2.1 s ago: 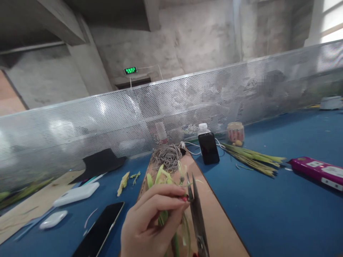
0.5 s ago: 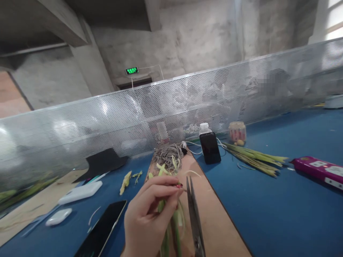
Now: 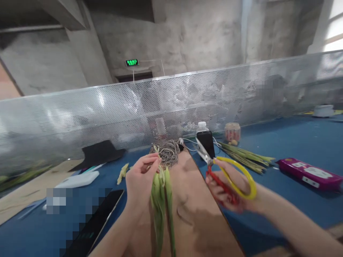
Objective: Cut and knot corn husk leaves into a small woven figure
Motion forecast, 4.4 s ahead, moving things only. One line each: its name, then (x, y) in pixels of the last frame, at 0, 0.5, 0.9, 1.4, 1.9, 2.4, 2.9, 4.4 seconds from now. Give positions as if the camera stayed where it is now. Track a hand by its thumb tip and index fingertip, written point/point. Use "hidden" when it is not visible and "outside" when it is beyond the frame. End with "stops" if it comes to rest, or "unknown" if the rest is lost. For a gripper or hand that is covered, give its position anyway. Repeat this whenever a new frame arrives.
scissors with red and yellow handles: (222, 173) (229, 173) (234, 173) stops
small woven husk figure tied with string: (159, 160) (175, 171) (179, 175) (182, 179) (184, 180) (184, 191) (182, 191) (180, 185)
left hand: (160, 160)/(159, 160) (175, 169)/(175, 171) (179, 172)/(176, 175) (185, 177)/(182, 179) (184, 179)/(182, 180) (183, 188)/(183, 189) (182, 187)/(181, 188) (175, 179)/(177, 180)

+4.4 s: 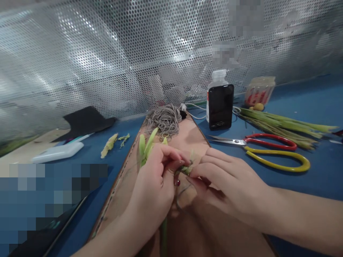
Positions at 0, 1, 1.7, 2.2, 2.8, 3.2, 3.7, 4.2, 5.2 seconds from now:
small woven husk figure tied with string: (185, 170) (188, 177) (195, 181) (199, 196) (199, 197) (197, 189) (196, 181) (192, 174) (194, 176)
left hand: (176, 159)/(180, 161) (178, 166)/(183, 171) (192, 163)/(168, 151) (201, 173)/(181, 147) (202, 181)/(183, 142) (198, 176)/(182, 136) (193, 172)/(195, 159) (193, 162)/(190, 163) (192, 163)/(189, 166)
right hand: (194, 176)/(193, 180) (201, 172)/(199, 177) (204, 163)/(199, 169) (208, 172)/(204, 191) (205, 179)/(199, 188) (210, 171)/(201, 181) (200, 165)/(194, 173) (199, 163)/(189, 160) (198, 167)/(197, 173)

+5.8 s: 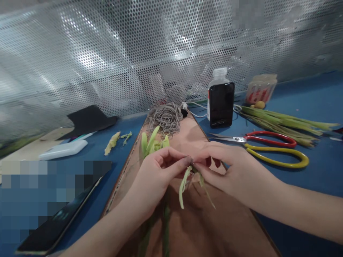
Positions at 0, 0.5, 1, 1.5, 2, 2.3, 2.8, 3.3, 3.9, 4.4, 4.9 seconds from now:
left hand: (191, 158)/(188, 161) (194, 162)/(190, 164) (190, 160)/(188, 160) (191, 159)/(189, 160) (192, 163)/(190, 163) (193, 165)/(189, 164) (191, 162)/(186, 161) (193, 164)/(189, 164) (194, 163)/(191, 165) (194, 163)/(192, 163) (194, 160)/(193, 162)
right hand: (200, 164)/(197, 170) (196, 166)/(200, 172) (196, 162)/(194, 168) (192, 161)/(196, 168) (192, 166)/(198, 166) (193, 167)/(200, 168) (195, 162)/(199, 166) (194, 167)/(199, 170) (203, 167)/(204, 172) (202, 163)/(202, 169) (203, 164)/(202, 166)

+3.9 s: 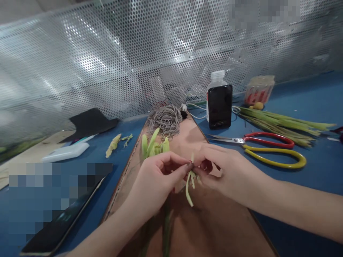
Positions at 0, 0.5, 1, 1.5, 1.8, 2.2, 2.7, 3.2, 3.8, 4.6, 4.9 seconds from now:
small woven husk figure tied with string: (192, 170) (192, 170) (193, 168) (193, 171) (195, 171) (196, 172) (194, 171) (193, 170) (193, 167) (190, 161) (190, 160)
left hand: (192, 165)/(190, 166) (193, 164)/(191, 164) (193, 161)/(192, 164) (195, 163)/(195, 165) (196, 165)/(195, 164) (197, 163)/(196, 163) (196, 162)/(195, 163) (194, 162)/(194, 165) (190, 159)/(191, 164) (186, 156)/(187, 158) (185, 157)/(185, 159)
right hand: (201, 168)/(202, 173) (201, 164)/(200, 170) (202, 165)/(201, 167) (203, 166)/(202, 169) (202, 165)/(195, 165) (206, 166)/(201, 170) (202, 164)/(198, 168) (200, 169)/(201, 167) (200, 167)/(195, 161) (198, 159)/(194, 158) (200, 160)/(196, 161)

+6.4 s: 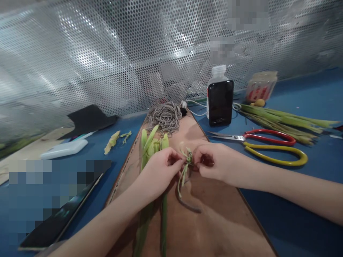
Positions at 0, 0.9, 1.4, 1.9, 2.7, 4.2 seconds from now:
small woven husk figure tied with string: (188, 160) (189, 158) (188, 157) (190, 158) (190, 158) (197, 160)
left hand: (185, 160)/(185, 163) (184, 157)/(183, 160) (186, 159)/(188, 162) (187, 162)/(187, 172) (186, 161)/(189, 168) (188, 156)/(187, 149)
right hand: (202, 168)/(199, 169) (195, 165)/(197, 164) (195, 160)/(195, 164) (196, 163)/(196, 167) (197, 165)/(197, 171) (200, 163)/(197, 161)

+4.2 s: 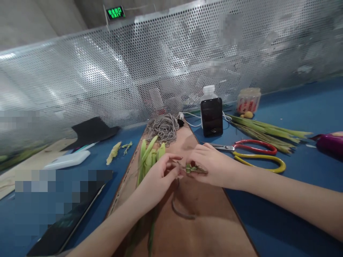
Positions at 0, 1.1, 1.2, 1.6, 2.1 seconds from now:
small woven husk figure tied with string: (190, 168) (185, 164) (184, 165) (183, 165) (182, 174)
left hand: (181, 165)/(182, 159) (182, 165)/(179, 150) (182, 166)/(178, 151) (178, 162)/(175, 149) (179, 170)/(177, 158)
right hand: (193, 172)/(190, 170) (191, 156)/(185, 157) (193, 155)/(186, 158) (189, 168)/(189, 169) (186, 174)/(189, 177)

